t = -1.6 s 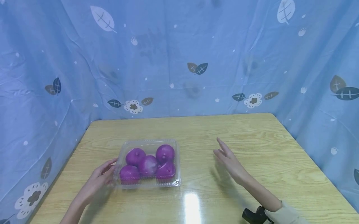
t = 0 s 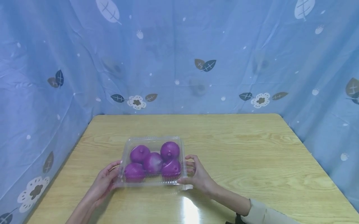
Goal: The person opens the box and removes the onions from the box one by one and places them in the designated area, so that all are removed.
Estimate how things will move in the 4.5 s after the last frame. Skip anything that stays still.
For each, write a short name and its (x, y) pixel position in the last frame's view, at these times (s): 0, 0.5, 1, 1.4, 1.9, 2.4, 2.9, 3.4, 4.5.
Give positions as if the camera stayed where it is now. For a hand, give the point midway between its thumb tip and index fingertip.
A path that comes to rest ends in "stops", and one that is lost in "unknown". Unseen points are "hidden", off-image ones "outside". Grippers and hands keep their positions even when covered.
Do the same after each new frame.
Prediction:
left hand: (121, 166) (122, 165) (121, 164) (122, 164) (123, 163) (123, 164) (121, 173) (122, 175) (124, 173)
right hand: (182, 169) (184, 169) (184, 173) (185, 172) (185, 178) (186, 167) (188, 172) stops

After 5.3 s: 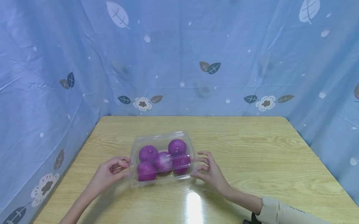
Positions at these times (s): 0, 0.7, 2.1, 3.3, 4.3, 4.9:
clear plastic clamshell box: (162, 159) (160, 151) (162, 144) (161, 152) stops
left hand: (128, 172) (123, 135) (134, 111) (139, 129) (134, 164) (131, 176)
right hand: (194, 167) (194, 178) (192, 183) (191, 183) (192, 185) (194, 176)

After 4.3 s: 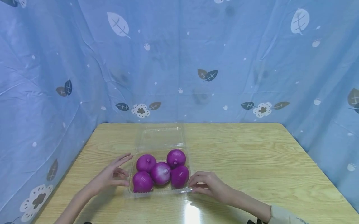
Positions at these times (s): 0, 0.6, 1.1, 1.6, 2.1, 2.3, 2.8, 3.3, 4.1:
purple onion: (180, 176) (180, 176) (180, 176) (180, 176) (179, 176) (180, 176) (182, 177) (192, 172) (218, 184)
left hand: (131, 171) (129, 184) stops
right hand: (192, 192) (193, 183) (190, 173) (179, 175) (178, 185) (178, 184) (180, 182) (189, 177) (216, 187)

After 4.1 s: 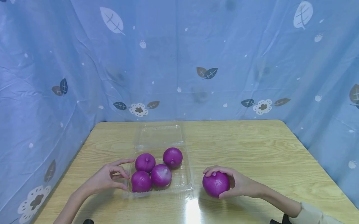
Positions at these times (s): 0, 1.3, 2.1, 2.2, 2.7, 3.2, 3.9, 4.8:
purple onion: (216, 184) (208, 131) (203, 128) stops
right hand: (214, 186) (206, 133) (203, 126) (201, 127) (201, 129) (202, 128) (212, 125) (214, 142)

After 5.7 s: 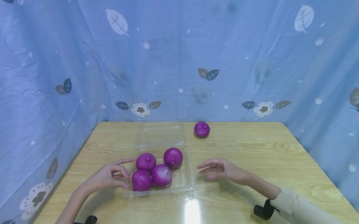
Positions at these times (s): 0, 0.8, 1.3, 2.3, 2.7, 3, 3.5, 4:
purple onion: (173, 158) (173, 158) (173, 158) (177, 162) (176, 163) (175, 161) (178, 157) (196, 162)
right hand: (205, 173) (194, 171) (186, 157) (177, 166) (176, 171) (173, 169) (172, 164) (191, 165)

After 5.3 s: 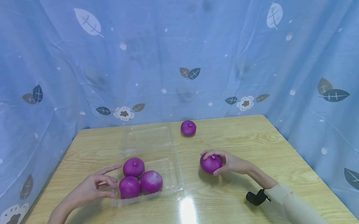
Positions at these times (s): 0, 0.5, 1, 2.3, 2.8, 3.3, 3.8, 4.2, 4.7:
purple onion: (211, 162) (212, 146) (214, 138) (212, 128) (212, 126) stops
right hand: (211, 168) (210, 150) (212, 139) (212, 128) (212, 127) stops

